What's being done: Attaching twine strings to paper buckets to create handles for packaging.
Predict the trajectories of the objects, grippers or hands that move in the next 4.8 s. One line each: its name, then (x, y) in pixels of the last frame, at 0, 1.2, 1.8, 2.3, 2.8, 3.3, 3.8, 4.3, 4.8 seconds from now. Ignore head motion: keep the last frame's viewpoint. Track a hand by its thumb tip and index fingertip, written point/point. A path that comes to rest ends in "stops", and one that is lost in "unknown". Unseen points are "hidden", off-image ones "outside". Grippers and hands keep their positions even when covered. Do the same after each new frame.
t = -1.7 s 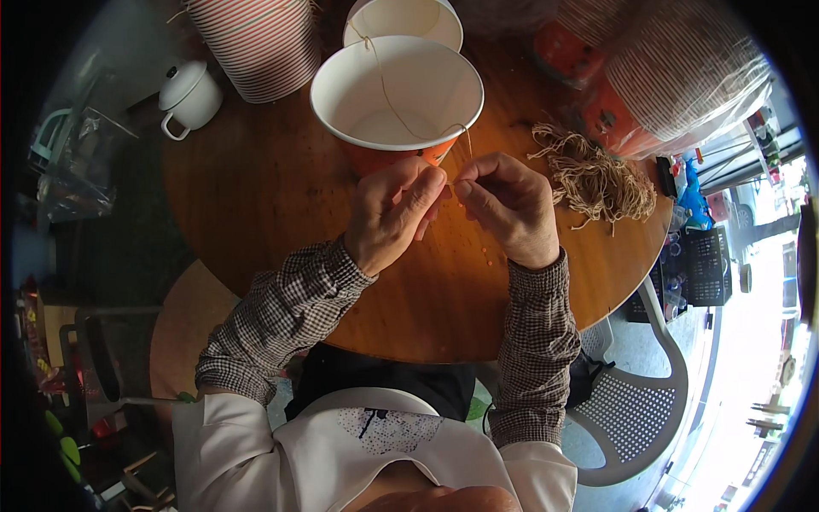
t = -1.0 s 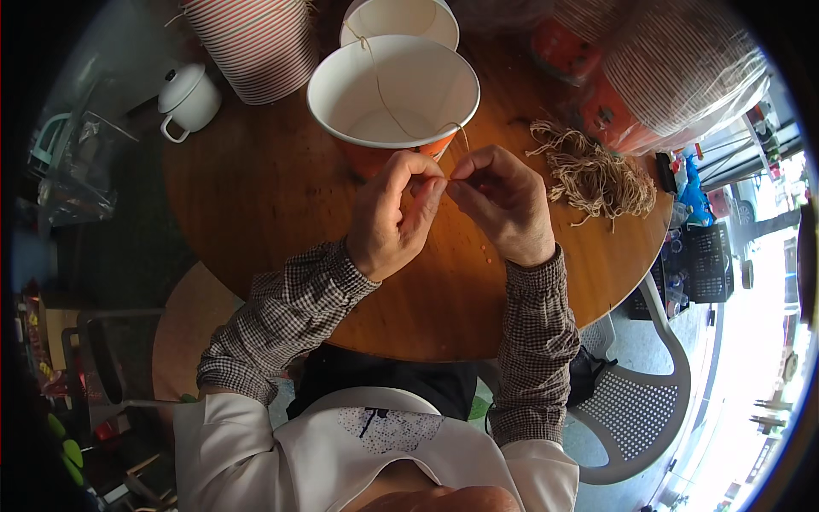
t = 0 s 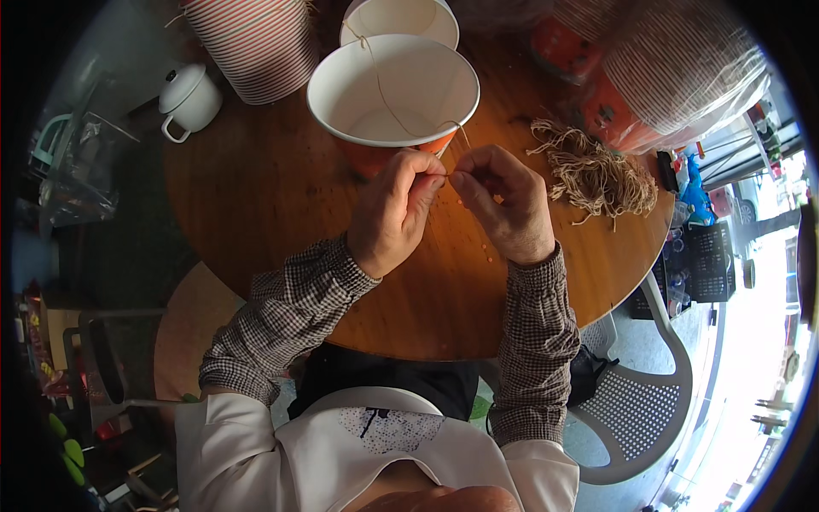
orange paper bucket with white interior: (394, 105) (396, 104) (399, 104) (405, 104) (397, 103) (427, 111) (436, 113) (427, 112) (435, 101)
piece of twine: (421, 134) (445, 121) (443, 124) (422, 123) (425, 130) (431, 125) (434, 122) (442, 109) (457, 81)
left hand: (439, 180)/(436, 168) (416, 152)/(419, 114) (412, 149)/(424, 124) (419, 161)/(434, 130) (407, 153)/(411, 140) (421, 164)/(418, 156) (427, 152)/(426, 146) (433, 147)/(443, 135) (443, 104)/(441, 104)
right hand: (457, 180)/(462, 174) (448, 159)/(442, 162) (452, 155)/(441, 160) (440, 161)/(435, 164) (452, 167)/(454, 154) (474, 156)/(482, 149) (444, 173)/(449, 160) (466, 148)/(465, 134) (486, 105)/(488, 89)

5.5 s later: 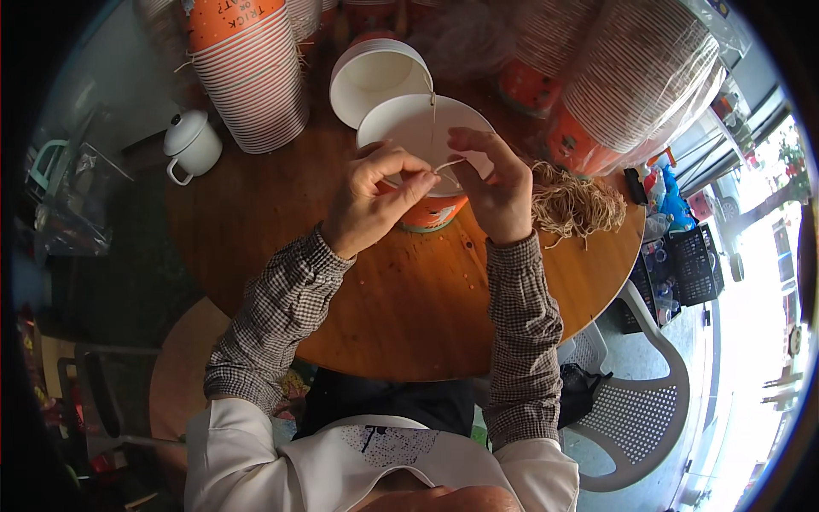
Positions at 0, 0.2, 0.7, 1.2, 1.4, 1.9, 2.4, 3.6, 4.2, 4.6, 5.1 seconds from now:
piece of twine: (436, 161) (431, 158) (425, 157) (425, 159) (430, 164) (417, 154) (433, 151) (433, 150) (428, 156) stops
left hand: (433, 177)/(427, 180) (425, 169)/(422, 171) (425, 168)/(423, 170) (432, 175)/(431, 171) (423, 181)/(422, 176) (400, 156)/(397, 161) (422, 176)/(426, 175) (415, 168)/(421, 166) (408, 161)/(411, 153) (415, 167)/(416, 159) (408, 156)/(410, 155)
right hand: (457, 161)/(456, 141) (470, 168)/(469, 150) (448, 189)/(454, 162) (456, 173)/(463, 166) (465, 165)/(478, 163) (436, 183)/(447, 174) (427, 186)/(440, 176) (428, 177)/(433, 168) (426, 184)/(433, 177) (431, 178)/(438, 172) (432, 179)/(437, 170)

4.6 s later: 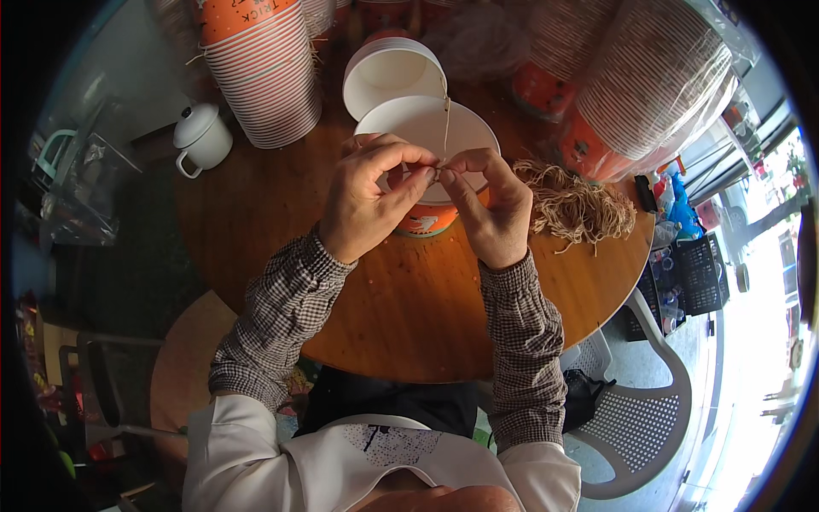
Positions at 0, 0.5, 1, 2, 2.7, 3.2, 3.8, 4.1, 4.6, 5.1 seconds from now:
orange paper bucket with white interior: (426, 159) (425, 158) (424, 159) (425, 158) (426, 160) (425, 160) (430, 164) (448, 165) (447, 156) (444, 152)
piece of twine: (443, 156) (441, 155) (443, 156) (440, 157) (439, 158) (444, 154) (456, 148) (516, 152) (472, 143) (444, 147)
left hand: (429, 167)/(431, 159) (422, 156)/(424, 155) (424, 166)/(424, 158) (420, 164)/(429, 160) (388, 161)/(386, 157) (435, 165)/(437, 152) (426, 178)/(421, 177) (429, 183)/(425, 184) (431, 172)/(431, 172) (436, 181)/(432, 174)
right hand: (445, 179)/(452, 173) (445, 180)/(451, 171) (451, 172)/(456, 166) (455, 175)/(461, 167) (464, 174)/(472, 167) (460, 171)/(466, 161) (451, 174)/(454, 156) (554, 148)/(556, 138) (460, 186)/(456, 170) (456, 182)/(459, 172)

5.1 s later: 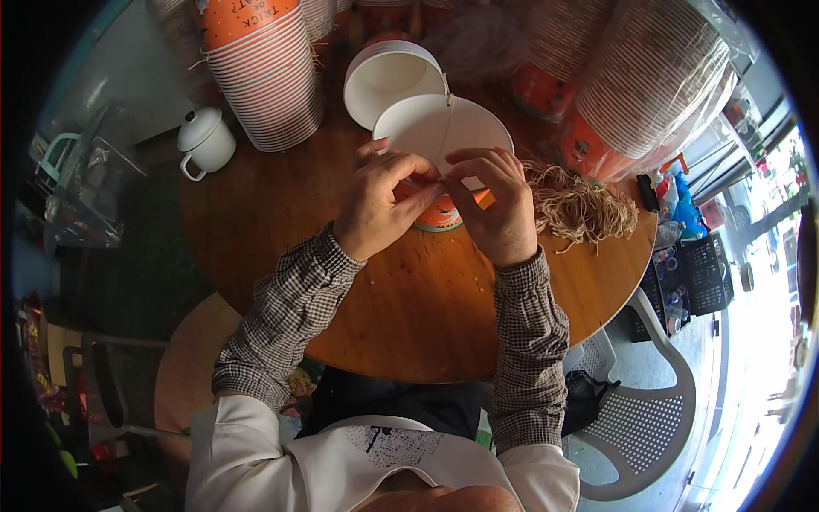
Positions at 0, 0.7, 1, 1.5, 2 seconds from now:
piece of twine: (443, 148) (442, 154) (441, 149) (499, 178) (484, 167)
left hand: (436, 182)/(431, 176) (436, 185)/(435, 155) (437, 186)/(439, 163) (433, 187)/(438, 180) (423, 176)/(428, 172)
right hand: (455, 183)/(458, 173) (454, 182)/(457, 172) (462, 177)/(465, 167) (541, 149)/(529, 149) (512, 149)/(512, 148)

